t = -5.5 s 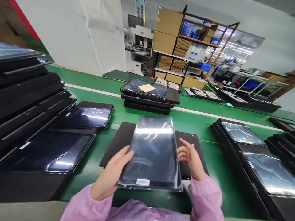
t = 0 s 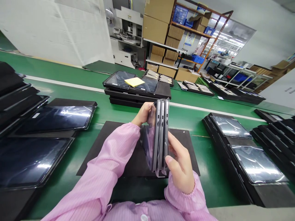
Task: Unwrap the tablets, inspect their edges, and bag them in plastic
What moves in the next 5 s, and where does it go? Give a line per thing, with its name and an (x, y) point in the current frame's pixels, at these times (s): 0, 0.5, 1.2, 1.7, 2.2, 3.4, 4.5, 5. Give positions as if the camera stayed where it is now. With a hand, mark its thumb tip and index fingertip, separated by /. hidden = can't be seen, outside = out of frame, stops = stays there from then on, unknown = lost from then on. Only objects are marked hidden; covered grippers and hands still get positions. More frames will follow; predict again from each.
black tablet in clear plastic: (154, 135) (155, 138) (154, 140) (152, 143) (153, 145) (151, 143) (151, 137) (153, 138)
stack of plastic-wrapped tablets: (164, 136) (164, 138) (164, 140) (161, 142) (163, 146) (160, 143) (160, 137) (162, 138)
right hand: (165, 153)/(161, 126) (160, 158)/(161, 129) (153, 164)/(159, 134) (149, 165)/(158, 137) (156, 159)/(160, 140) (142, 172)/(156, 135) (142, 177)/(157, 128) (161, 152)/(160, 129)

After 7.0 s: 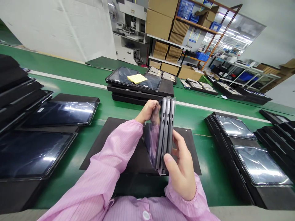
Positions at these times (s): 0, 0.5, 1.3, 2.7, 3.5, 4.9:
black tablet in clear plastic: (158, 133) (156, 143) (161, 154) (155, 155) (155, 154) (152, 152)
stack of plastic-wrapped tablets: (168, 134) (167, 144) (170, 158) (164, 156) (164, 155) (163, 152)
left hand: (157, 100)/(155, 111) (156, 106)/(153, 114) (164, 117)/(162, 122) (158, 116)/(159, 121) (159, 114)/(159, 121) unknown
right hand: (163, 153)/(165, 129) (162, 160)/(165, 138) (162, 154)/(178, 132) (156, 158)/(171, 131) (162, 155)/(170, 130) (149, 183)/(167, 137)

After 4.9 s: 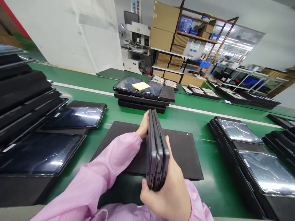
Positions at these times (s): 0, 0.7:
black tablet in clear plastic: (151, 149) (152, 133)
stack of plastic-wrapped tablets: (161, 149) (159, 132)
right hand: (149, 179)/(164, 134) (150, 170)/(160, 125)

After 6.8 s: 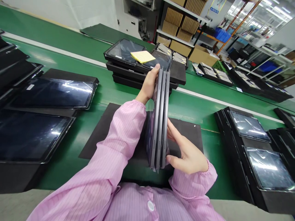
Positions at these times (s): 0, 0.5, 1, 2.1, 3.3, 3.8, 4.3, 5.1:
black tablet in clear plastic: (154, 119) (155, 121) (159, 129) (161, 141) (160, 148) (162, 148) (166, 129) (173, 127)
stack of plastic-wrapped tablets: (163, 119) (164, 121) (167, 130) (170, 142) (170, 149) (172, 152) (176, 132) (185, 130)
right hand: (166, 157)/(165, 115) (163, 152)/(165, 118) (161, 149)/(168, 121) (159, 146)/(172, 119) (155, 151)/(177, 120) (156, 160)/(175, 118) (150, 150)/(181, 117) (154, 147)/(181, 114)

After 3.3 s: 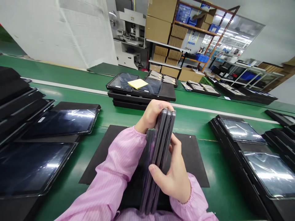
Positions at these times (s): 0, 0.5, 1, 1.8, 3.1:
black tablet in clear plastic: (153, 157) (156, 159) (158, 141) (162, 138) (156, 147)
stack of plastic-wrapped tablets: (161, 158) (165, 161) (167, 142) (172, 139) (165, 147)
right hand: (150, 163)/(166, 132) (152, 171)/(164, 131) (147, 163)/(167, 129) (150, 160)/(166, 127) (158, 174)/(166, 136)

